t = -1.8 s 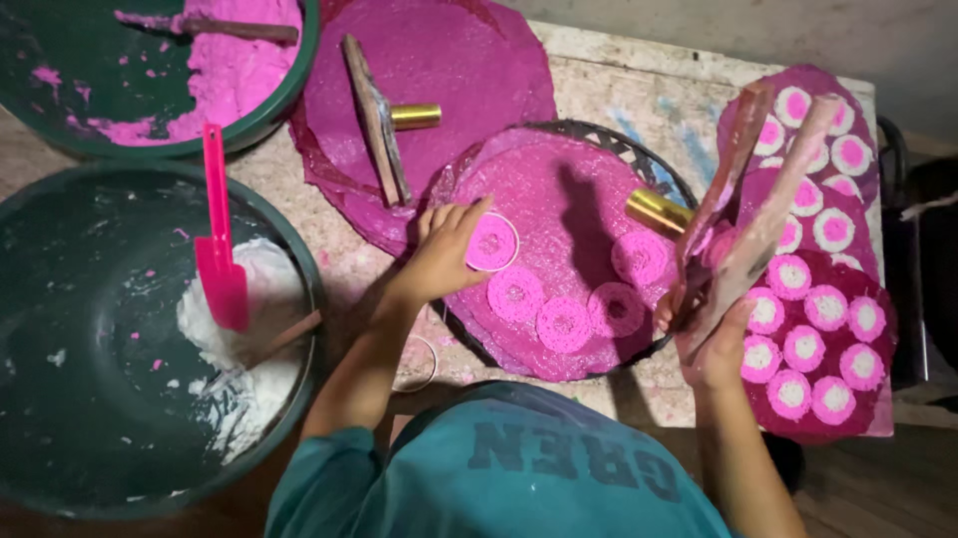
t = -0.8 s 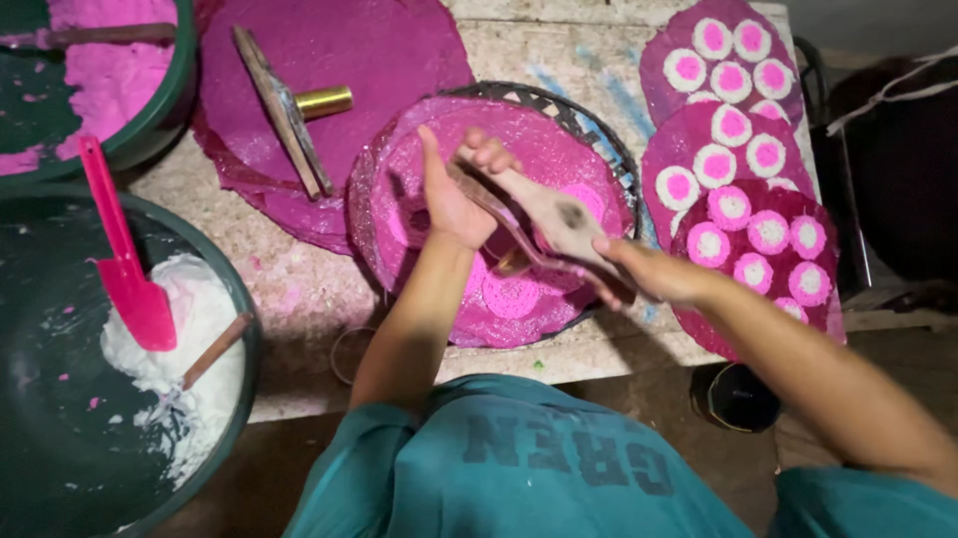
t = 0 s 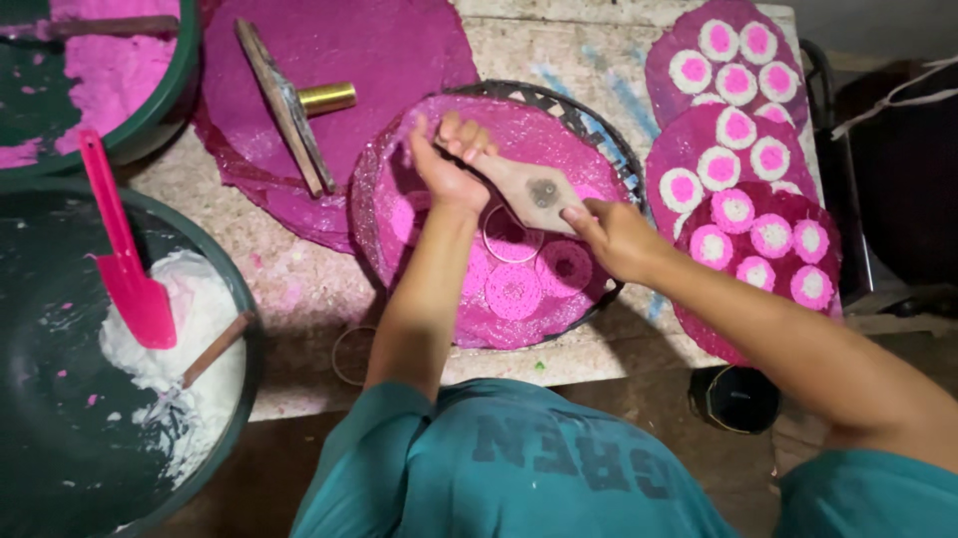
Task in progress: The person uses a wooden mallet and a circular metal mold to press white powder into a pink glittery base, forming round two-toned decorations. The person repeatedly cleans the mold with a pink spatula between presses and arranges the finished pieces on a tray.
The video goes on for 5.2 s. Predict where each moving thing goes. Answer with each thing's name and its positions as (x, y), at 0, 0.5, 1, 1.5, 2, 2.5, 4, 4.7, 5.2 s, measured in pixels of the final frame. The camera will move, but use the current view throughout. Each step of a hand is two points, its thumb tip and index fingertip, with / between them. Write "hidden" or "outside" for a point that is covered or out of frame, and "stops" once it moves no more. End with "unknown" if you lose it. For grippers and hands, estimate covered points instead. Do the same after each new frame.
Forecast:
wooden dough press with brass nozzle, pink-stained: (531, 194) (541, 208) (659, 168) (642, 210) (358, 532) outside outside outside outside
thin white ring mold: (512, 233) (512, 233) (513, 236) (467, 180) (448, 167) stops
wooden-handled knife coated in pink dough: (90, 27) (90, 27) (90, 27) (90, 27) (90, 27) (90, 27) hidden (62, 117) outside
left hand: (420, 114)/(445, 141) (438, 146)/(457, 162) (532, 269)/(504, 195) (533, 241)/(516, 120) outside/(349, 495) outside outside outside outside
right hand: (568, 212)/(577, 223) (581, 217)/(597, 248) (704, 221)/(665, 245) (649, 279)/(635, 285) outside/(412, 449) outside outside outside outside

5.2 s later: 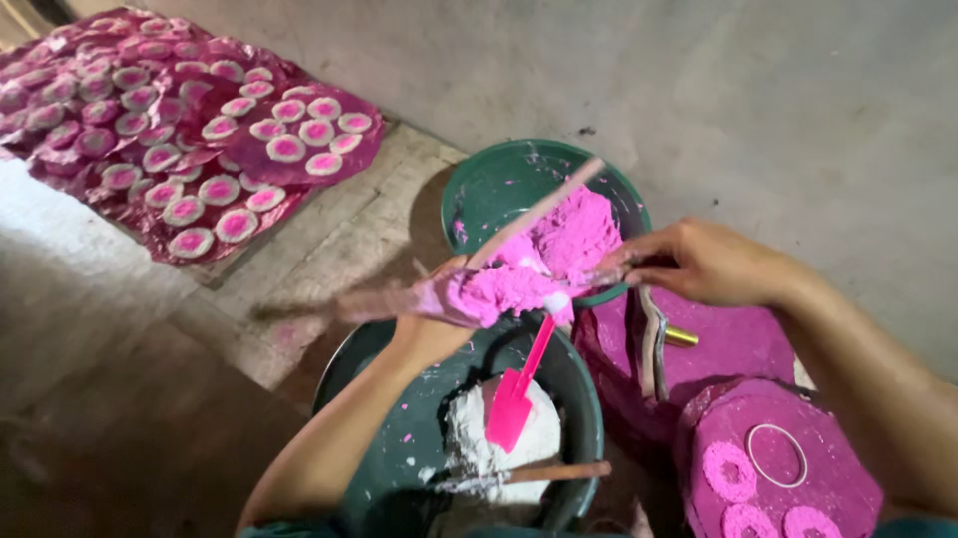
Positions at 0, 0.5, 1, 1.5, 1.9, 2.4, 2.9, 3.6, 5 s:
wooden dough press with brass nozzle, pink-stained: (472, 287) (444, 346) (416, 326) (436, 355) (470, 407) (462, 414) (461, 419) (384, 370) (401, 280)
wooden-handled knife coated in pink dough: (602, 278) (614, 346) (542, 378) (596, 370) (595, 403) (588, 408) (593, 415) (623, 367) (547, 322)
left hand: (502, 318)/(495, 270) (462, 371)/(456, 346) (442, 354)/(430, 310) (450, 364)/(414, 321) (482, 429)/(484, 379) (478, 434)/(482, 383) (472, 428)/(478, 375) (411, 390)/(395, 355) (422, 316)/(424, 291)
right hand: (619, 283)/(589, 267) (619, 405)/(582, 377) (545, 439)/(517, 397) (580, 415)/(560, 389) (547, 467)/(536, 445) (526, 484)/(524, 452) (521, 471)/(513, 442) (571, 428)/(555, 395) (543, 348)/(529, 324)

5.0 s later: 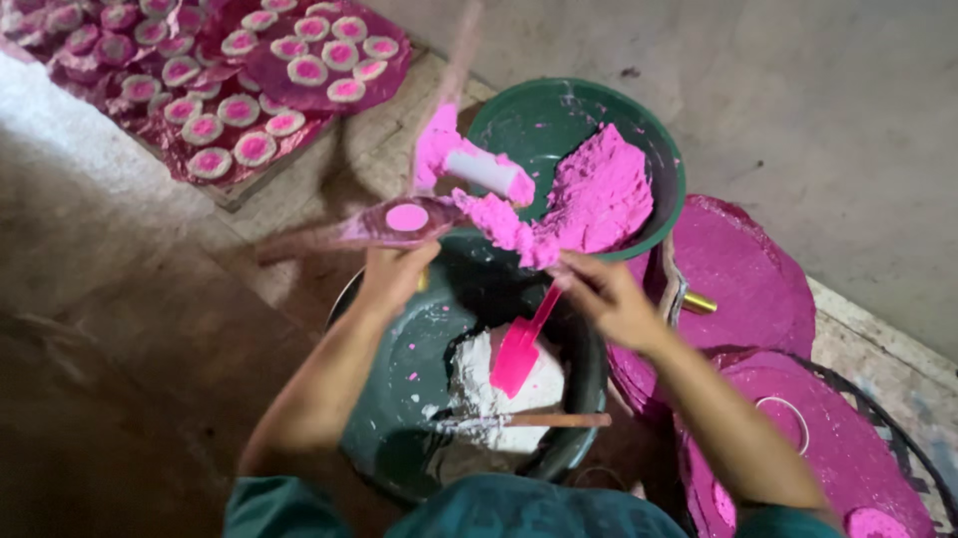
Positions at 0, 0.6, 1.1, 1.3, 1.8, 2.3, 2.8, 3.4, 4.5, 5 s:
wooden dough press with brass nozzle, pink-stained: (419, 202) (492, 231) (611, 494) outside outside outside outside outside (862, 525) (874, 519)
round black basket tray lined with pink sheets: (808, 456) (808, 456) (808, 456) (808, 456) (808, 456) (816, 518) (859, 537) (849, 516) (840, 505) (840, 505)
wooden-handled knife coated in pink dough: (561, 269) (603, 218) (637, 178) (637, 178) (637, 178) (637, 178) hidden hidden hidden hidden
left hand: (438, 241)/(441, 216) (486, 286)/(502, 272) (592, 481)/(597, 448) outside (838, 486)/(871, 457) (711, 431)/(706, 413) outside/(777, 501) outside/(825, 485) (773, 398)/(791, 409) (788, 393)/(807, 408)
right hand: (557, 280)/(544, 256) (606, 186)/(645, 104) outside outside outside outside outside outside outside outside

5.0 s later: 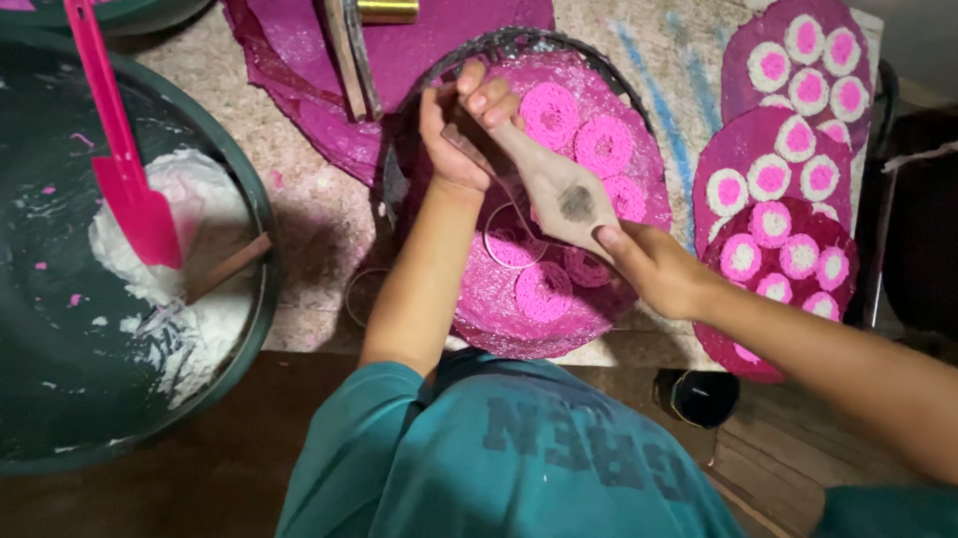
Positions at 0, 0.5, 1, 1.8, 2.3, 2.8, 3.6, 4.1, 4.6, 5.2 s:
wooden dough press with brass nozzle, pink-stained: (554, 194) (594, 213) (736, 237) (657, 214) (490, 183) (478, 174) (621, 150) (738, 189) (639, 154) (527, 119)
thin white ring mold: (515, 236) (515, 236) (537, 228) (474, 207) (466, 214) (466, 214) (463, 206) (493, 161) (516, 154) (516, 154)
left hand: (439, 86)/(462, 98) (486, 122)/(506, 126) (531, 269)/(544, 180) (489, 240)/(460, 133) (325, 85)/(381, 109) (348, 90)/(382, 110) (473, 202)/(453, 130) (494, 206)/(475, 102) (542, 95)/(541, 50) (404, 23)/(417, 57)
right hand: (605, 231)/(602, 261) (652, 242)/(641, 282) (792, 296)/(691, 274) (712, 272)/(638, 267) (560, 195)/(572, 244) (543, 187)/(562, 212) (689, 185)/(654, 233) (784, 244)/(698, 241) (696, 195)/(646, 238) (572, 132)/(582, 180)

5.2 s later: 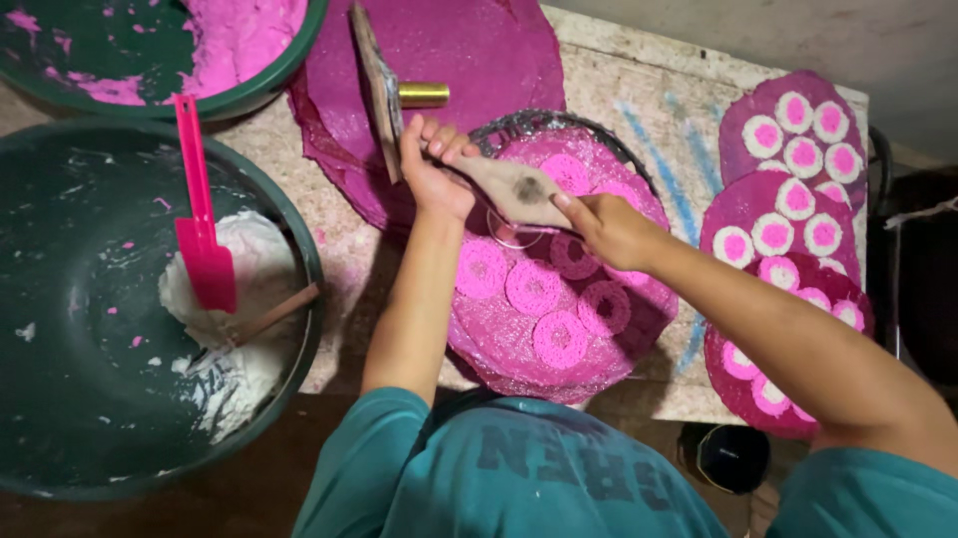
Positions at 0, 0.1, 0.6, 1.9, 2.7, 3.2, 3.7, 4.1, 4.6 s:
wooden dough press with brass nozzle, pink-stained: (516, 191) (525, 195) (508, 183) (709, 196) (454, 26) stops
wooden dough press with brass nozzle, white-stained: (383, 94) (383, 94) (383, 94) (383, 94) (383, 94) (321, 41) outside outside outside
thin white ring mold: (515, 221) (515, 221) (515, 221) (464, 216) (360, 330) (348, 338) stops
left hand: (415, 116)/(426, 141) (428, 129)/(437, 150) (410, 106)/(420, 129) (479, 255)/(418, 171) (380, 354)/(334, 293) (349, 386)/(347, 345) outside outside outside
right hand: (561, 197)/(576, 237) (570, 198)/(589, 237) (553, 196)/(561, 218) (719, 261)/(674, 273) (421, 61)/(455, 27) (369, 153)/(368, 112) outside outside (193, 420)/(141, 461)

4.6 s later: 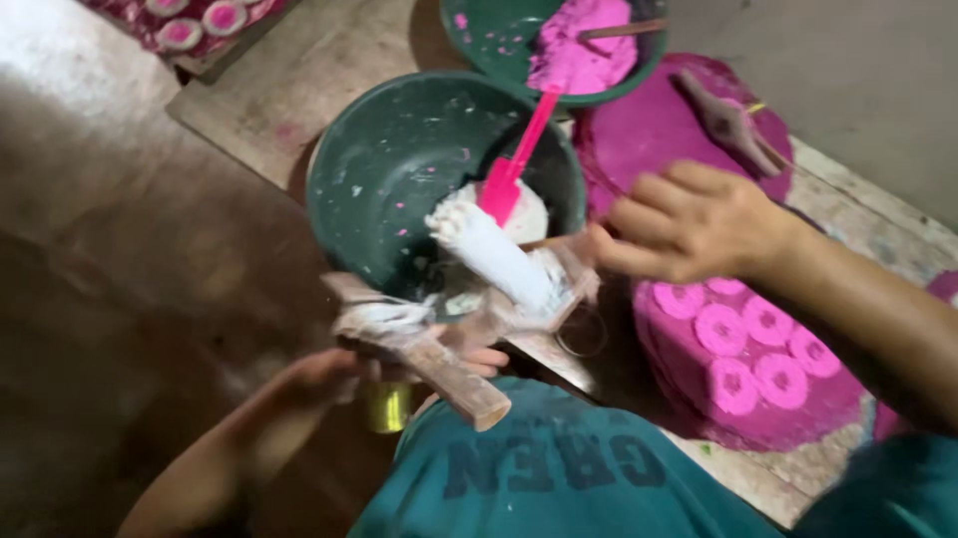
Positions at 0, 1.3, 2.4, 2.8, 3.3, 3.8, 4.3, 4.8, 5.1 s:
wooden dough press with brass nozzle, white-stained: (442, 329) (356, 209) (338, 166) (429, 190) (398, 147) (409, 137) (437, 175) (418, 193) (422, 191)
wooden-handled knife coated in white dough: hidden hidden (523, 195) (507, 166) (473, 137) (489, 173) (489, 174) (492, 175) (526, 185)
left hand: (400, 371)/(450, 364) (384, 214)/(361, 189) (372, 185)/(346, 150) (441, 208)/(425, 167) (412, 168)/(384, 128) (430, 163)/(405, 121) (457, 190)/(444, 141) (423, 217)/(429, 163) (429, 203)/(435, 157)
right hand: (623, 225)/(598, 228) (510, 292)/(504, 287) (532, 204)/(522, 199) (525, 183)/(515, 176) (507, 182)/(477, 125) (501, 189)/(487, 158) (502, 189)/(498, 185) (522, 195)/(517, 183) (497, 210)/(496, 196)

